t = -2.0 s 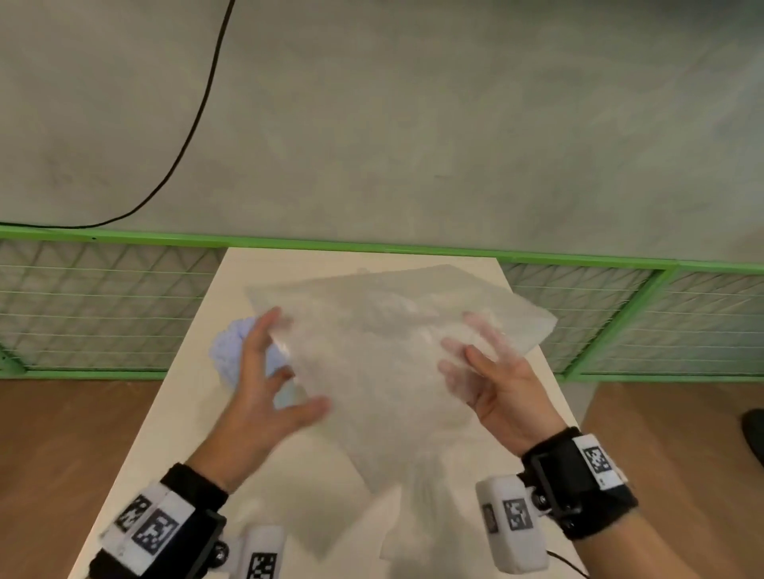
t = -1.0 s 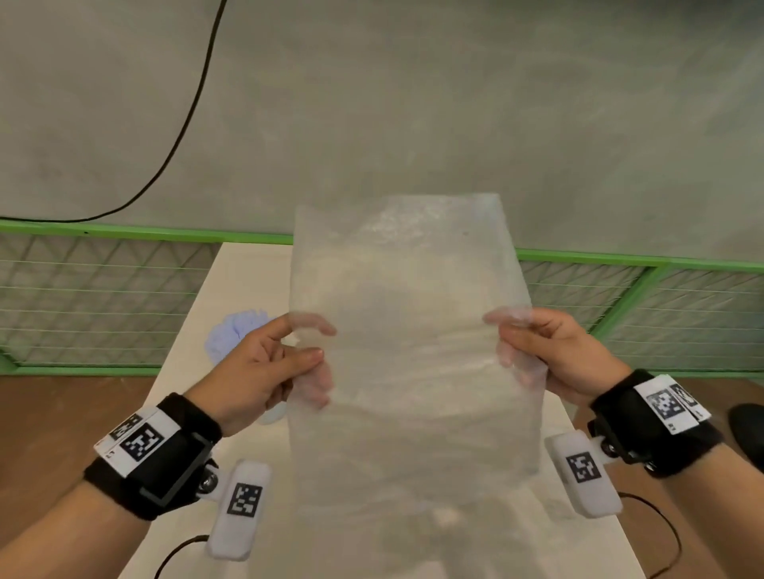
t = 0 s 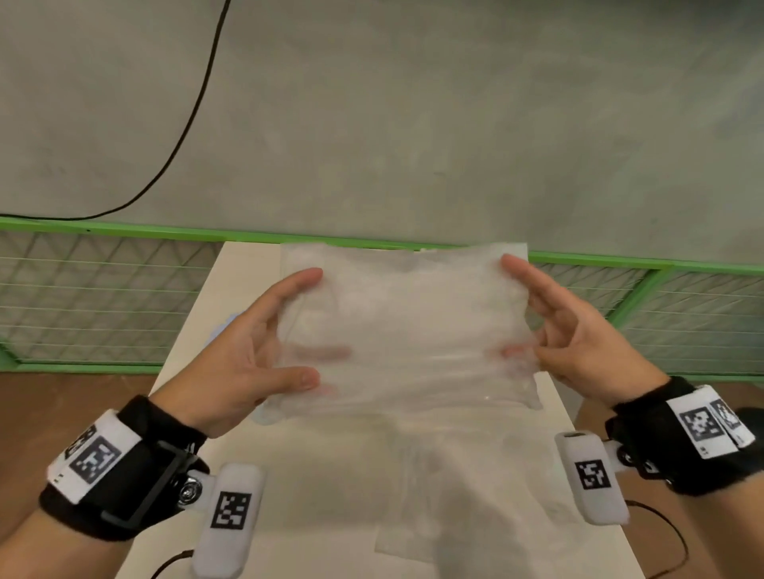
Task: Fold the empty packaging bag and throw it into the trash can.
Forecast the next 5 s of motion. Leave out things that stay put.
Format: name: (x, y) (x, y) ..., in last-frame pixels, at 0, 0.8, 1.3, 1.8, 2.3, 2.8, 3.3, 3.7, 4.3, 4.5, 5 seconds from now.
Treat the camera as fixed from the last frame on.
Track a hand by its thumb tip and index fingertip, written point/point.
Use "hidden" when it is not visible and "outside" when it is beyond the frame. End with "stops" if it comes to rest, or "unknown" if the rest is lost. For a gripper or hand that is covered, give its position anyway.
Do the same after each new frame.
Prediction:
clear plastic packaging bag: (406, 328) (407, 400) (422, 395) (420, 377) (411, 303) (401, 382) (407, 416) (401, 410) (297, 458) (300, 470) hidden
crinkled clear plastic bag: (475, 495) (475, 495) (475, 495) (475, 495) (475, 495) (475, 495) (475, 495) (475, 495) (489, 494) (467, 497) (423, 449)
left hand: (318, 380)/(320, 272) (354, 392)/(364, 373) (333, 362)/(359, 357) (363, 416)/(362, 335) (382, 374)/(358, 283) (376, 389)/(386, 354) (348, 371)/(382, 373) (387, 426)/(387, 375) (264, 474)/(301, 447) (302, 497)/(301, 454) (358, 470)/(387, 440)
right hand: (505, 358)/(507, 257) (439, 384)/(428, 373) (474, 361)/(458, 338) (473, 363)/(464, 288) (513, 327)/(448, 307) (434, 382)/(420, 358) (462, 399)/(434, 386) (429, 383)/(414, 339) (429, 552)/(427, 541) (436, 476)/(434, 486) (515, 341)/(507, 337)

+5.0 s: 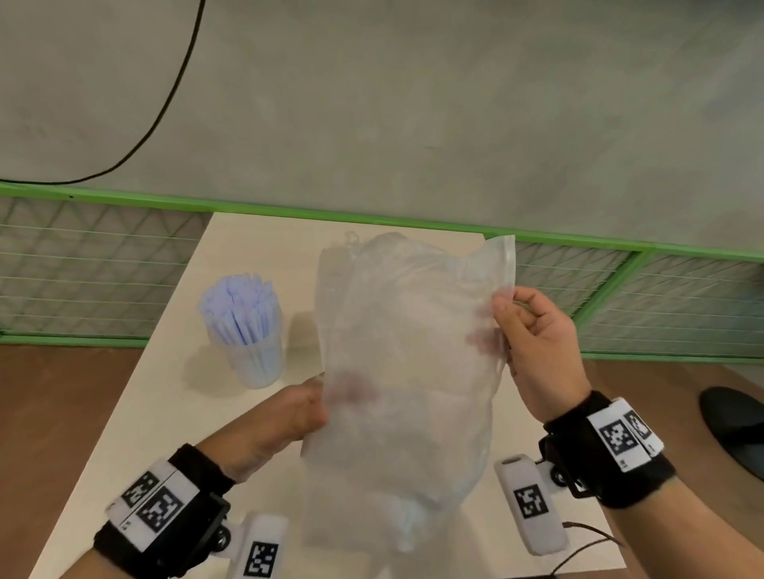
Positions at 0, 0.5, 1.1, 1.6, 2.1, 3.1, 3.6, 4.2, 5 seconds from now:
clear plastic packaging bag: hidden hidden hidden hidden hidden (291, 362) (317, 314) (309, 344) (299, 384)
crinkled clear plastic bag: (408, 388) (393, 370) (403, 413) (392, 372) (402, 347) (401, 341) (398, 383) (372, 362) (388, 355)
left hand: (347, 408)/(375, 389) (333, 365)/(359, 360) (321, 337)/(332, 349) (328, 348)/(338, 327) (342, 415)/(345, 297) (310, 323)/(341, 324) (302, 360)/(326, 371) (328, 342)/(362, 380) (325, 348)/(331, 343)
right hand: (498, 299)/(491, 296) (464, 366)/(461, 357) (474, 369)/(487, 345) (463, 405)/(452, 302) (486, 384)/(480, 266) (441, 336)/(414, 323) (460, 338)/(456, 354) (432, 344)/(443, 364) (407, 357)/(390, 334)

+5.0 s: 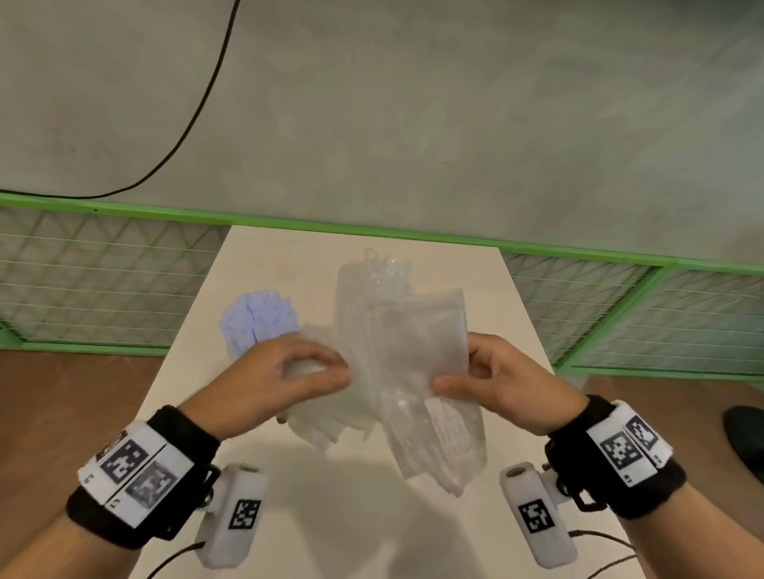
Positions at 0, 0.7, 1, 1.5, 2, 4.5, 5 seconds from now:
crinkled clear plastic bag: (420, 388) (400, 431) (393, 426) (386, 426) (384, 418) hidden (591, 559)
left hand: (352, 376)/(354, 368) (373, 384)/(391, 376) (353, 391)/(375, 372) (333, 349)/(397, 383) (366, 418)/(386, 384) unknown
right hand: (432, 383)/(414, 358) (416, 404)/(404, 402) (427, 398)/(438, 413) (448, 406)/(417, 422) (410, 386)/(412, 400) unknown

